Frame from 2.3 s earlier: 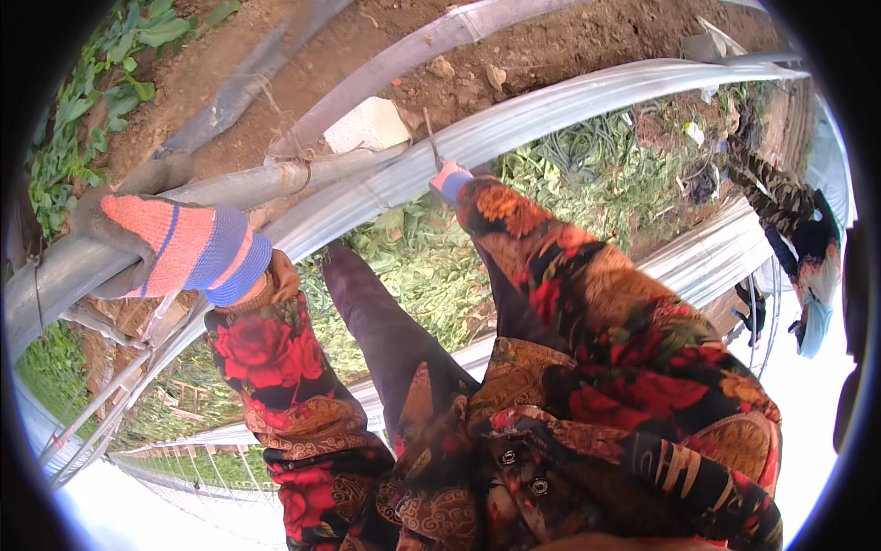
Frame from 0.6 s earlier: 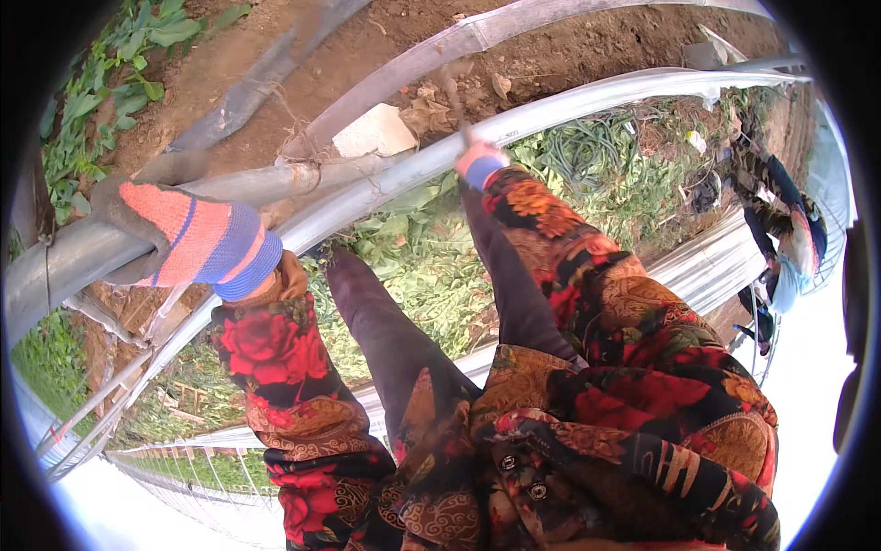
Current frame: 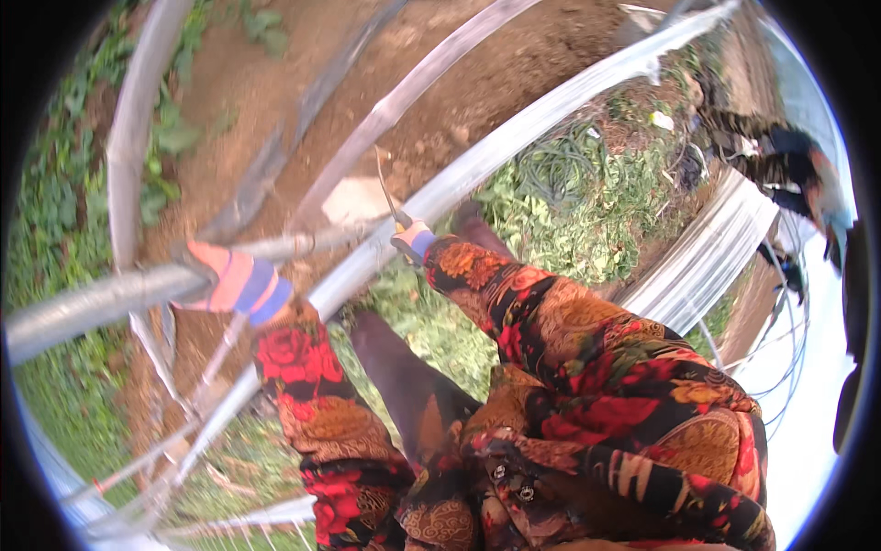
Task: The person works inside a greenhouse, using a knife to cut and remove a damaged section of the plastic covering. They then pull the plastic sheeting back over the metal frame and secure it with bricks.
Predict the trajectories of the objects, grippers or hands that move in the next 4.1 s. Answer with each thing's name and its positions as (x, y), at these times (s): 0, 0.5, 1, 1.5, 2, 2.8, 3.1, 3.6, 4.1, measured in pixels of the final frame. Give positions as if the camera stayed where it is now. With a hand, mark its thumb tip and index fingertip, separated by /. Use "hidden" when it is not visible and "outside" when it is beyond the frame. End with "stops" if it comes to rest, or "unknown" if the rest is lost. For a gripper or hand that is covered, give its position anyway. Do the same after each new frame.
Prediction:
small hand hoe with thin metal shaft and yellow-black handle: (387, 196) (422, 181) (584, 270) (571, 255) (582, 259) (597, 285) (646, 263) (583, 76) (471, 40)
left hand: (191, 235)/(164, 278) (202, 205)/(173, 247) (212, 202)/(195, 240) (230, 243)/(206, 251) (204, 225)/(208, 259) (227, 192)/(203, 206) (219, 191)/(199, 224) (147, 271)/(172, 291) (145, 301)/(156, 307)
right hand: (394, 232)/(390, 215) (432, 220)/(430, 197) (591, 295)/(593, 294) (574, 285)/(578, 280) (587, 286)/(592, 285) (597, 307)/(601, 304) (644, 281)/(651, 273) (622, 116)/(612, 90) (525, 72)/(520, 58)

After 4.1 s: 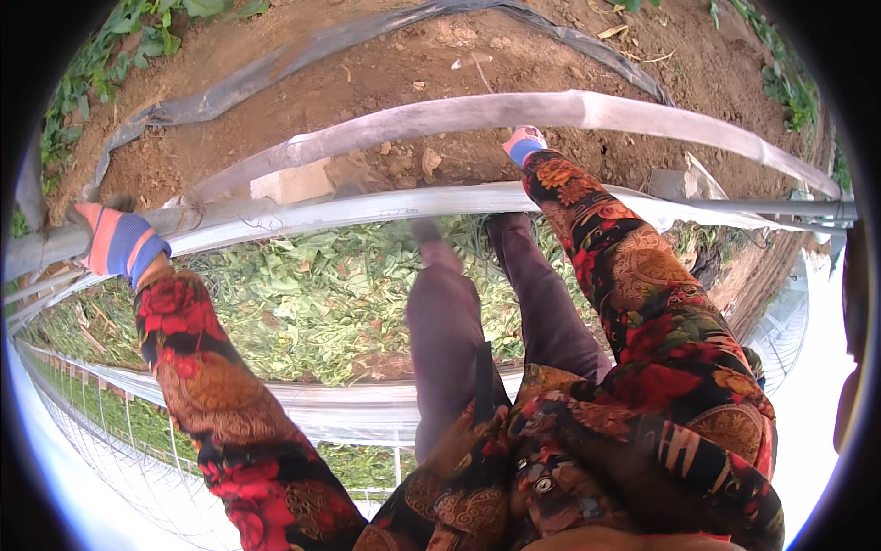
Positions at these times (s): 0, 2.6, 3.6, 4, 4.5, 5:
small hand hoe with thin metal shaft and yellow-black handle: (487, 85) (478, 141) (496, 138) (538, 158) (570, 134) (555, 110)
right hand: (513, 139)/(517, 124) (531, 157)/(514, 144) (543, 159)/(526, 140) (581, 180)/(565, 163) (605, 159)/(595, 140) (581, 142)/(577, 127)

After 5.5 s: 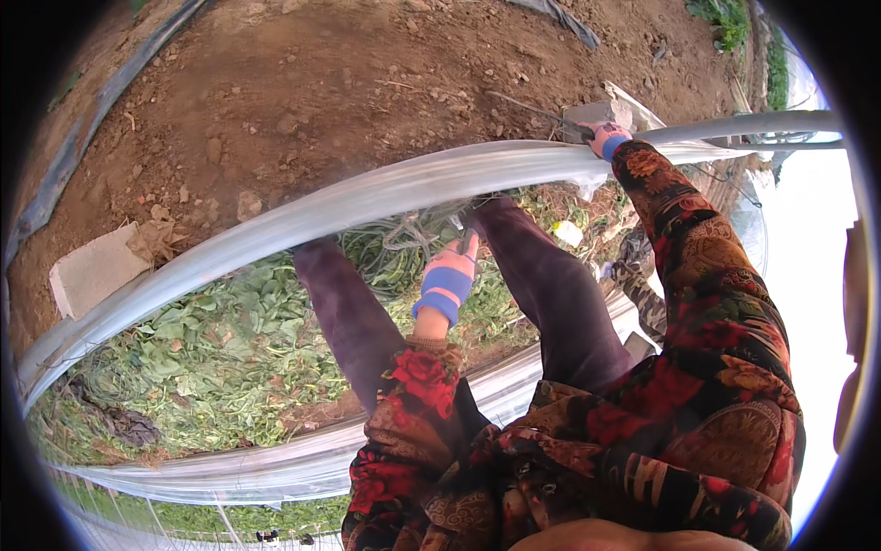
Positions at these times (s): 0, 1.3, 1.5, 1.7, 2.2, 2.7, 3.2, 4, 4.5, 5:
small hand hoe with thin metal shaft and yellow-black handle: (541, 113) (464, 26) (390, 0) (469, 41) (592, 86) (589, 139) (576, 95) (558, 121) (543, 116) (583, 133)
left hand: (461, 263)/(471, 235) (474, 238)/(482, 210) (484, 239)/(488, 211) (485, 240)/(490, 214) (499, 238)/(486, 225) (485, 248)/(484, 223) (489, 247)/(489, 226) (485, 245)/(488, 221) (477, 253)/(483, 225) (473, 253)/(480, 224)
right hand: (586, 140)/(576, 122) (497, 58)/(495, 40) (421, 27)/(417, 6) (504, 73)/(496, 50) (599, 96)/(590, 74) (627, 147)/(610, 133) (589, 113)/(579, 91) (617, 146)/(584, 127) (609, 135)/(577, 121) (636, 160)/(610, 139)

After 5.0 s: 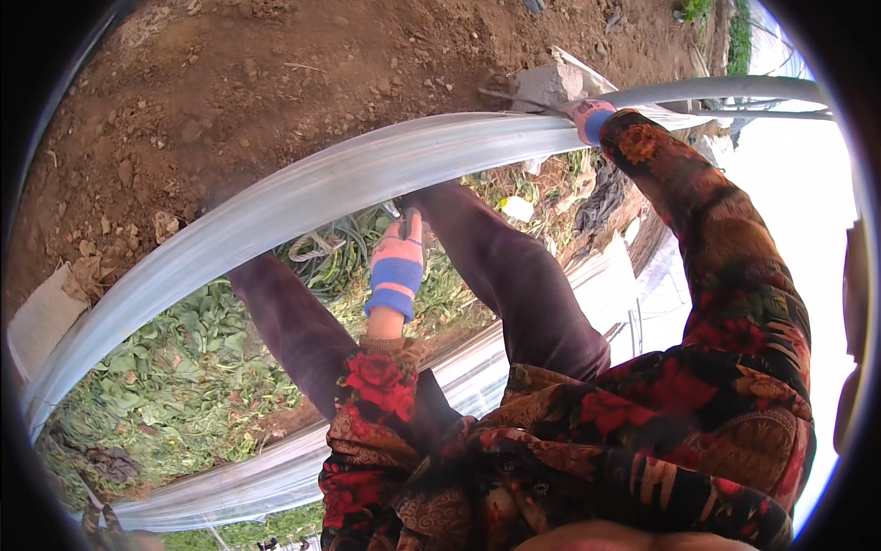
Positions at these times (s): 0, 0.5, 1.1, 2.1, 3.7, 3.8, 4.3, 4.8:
small hand hoe with thin metal shaft and yellow-black handle: (526, 101) (525, 102) (501, 86) (578, 295) (684, 219) (688, 210) (635, 66) (588, 85)
left hand: (405, 247)/(411, 213) (407, 241)/(412, 206) (390, 243)/(388, 228) (552, 168)/(487, 137) unknown
right hand: (589, 127)/(558, 106) (590, 130)/(554, 102) (563, 159)/(542, 118) (571, 305)/(575, 287) (672, 274)/(684, 249) (676, 264)/(687, 238) (641, 87)/(631, 73) (604, 107)/(594, 103)

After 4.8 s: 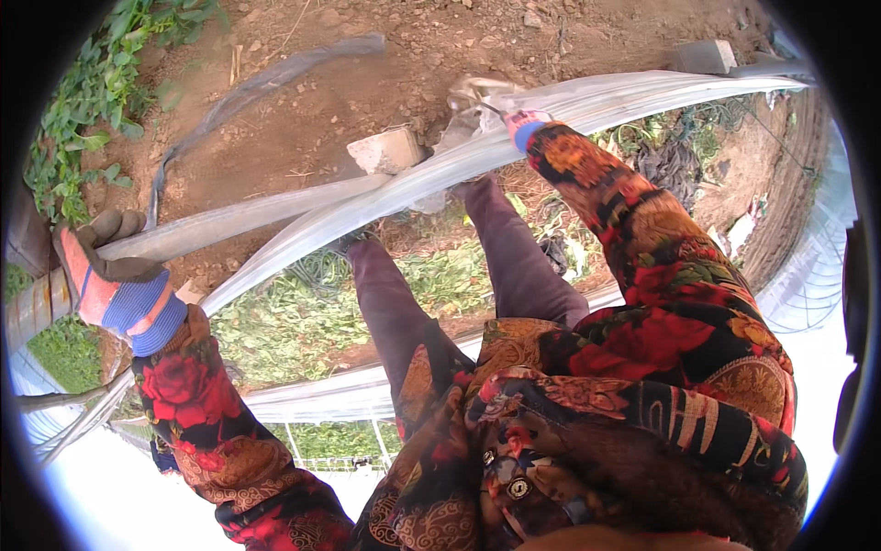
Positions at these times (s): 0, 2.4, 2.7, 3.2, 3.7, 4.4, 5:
small hand hoe with thin metal shaft and yellow-black handle: (487, 106) hidden (453, 60) (465, 69) (477, 79) (443, 90) (442, 126)
left hand: (71, 236)/(100, 216) (188, 265)/(114, 268) (200, 272)/(132, 268) (191, 283)/(129, 274) (191, 291)/(136, 277) (186, 292)/(139, 276) (189, 304)/(151, 290)
right hand: (511, 125)/(510, 119) (483, 133)/(490, 135) (476, 86)/(482, 86) (474, 136)/(477, 132) (482, 89)/(488, 86) (476, 99)/(479, 98) (477, 136)/(480, 128)

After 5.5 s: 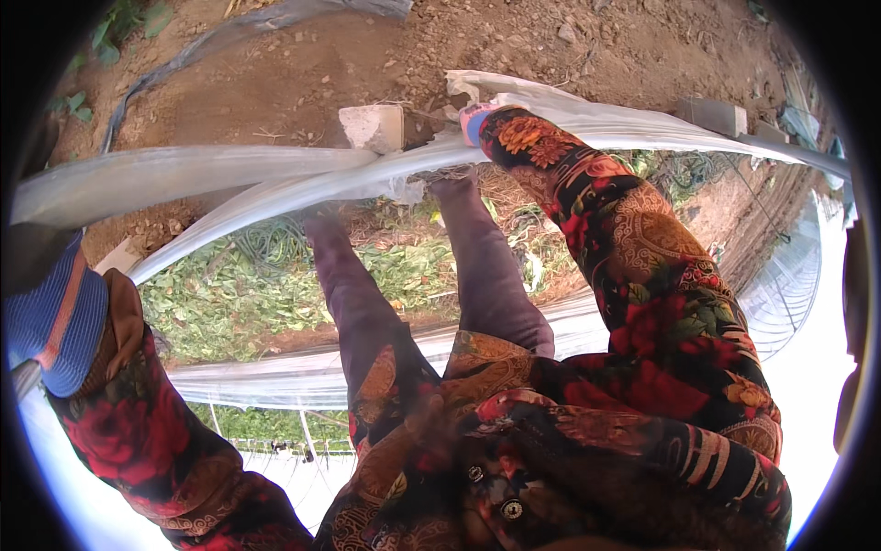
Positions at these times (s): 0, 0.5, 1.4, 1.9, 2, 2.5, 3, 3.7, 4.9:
small hand hoe with thin metal shaft and yellow-black handle: (434, 116) (424, 129) (590, 34) (475, 92) (480, 81) (591, 57) (498, 68) hidden (472, 137)
right hand: (475, 125)/(475, 121) (462, 145)/(460, 134) (569, 56)/(577, 53) (472, 129)/(477, 113) (481, 118)/(483, 103) (570, 74)/(577, 73) (492, 112)/(495, 109) (582, 82)/(591, 79) (453, 150)/(485, 120)

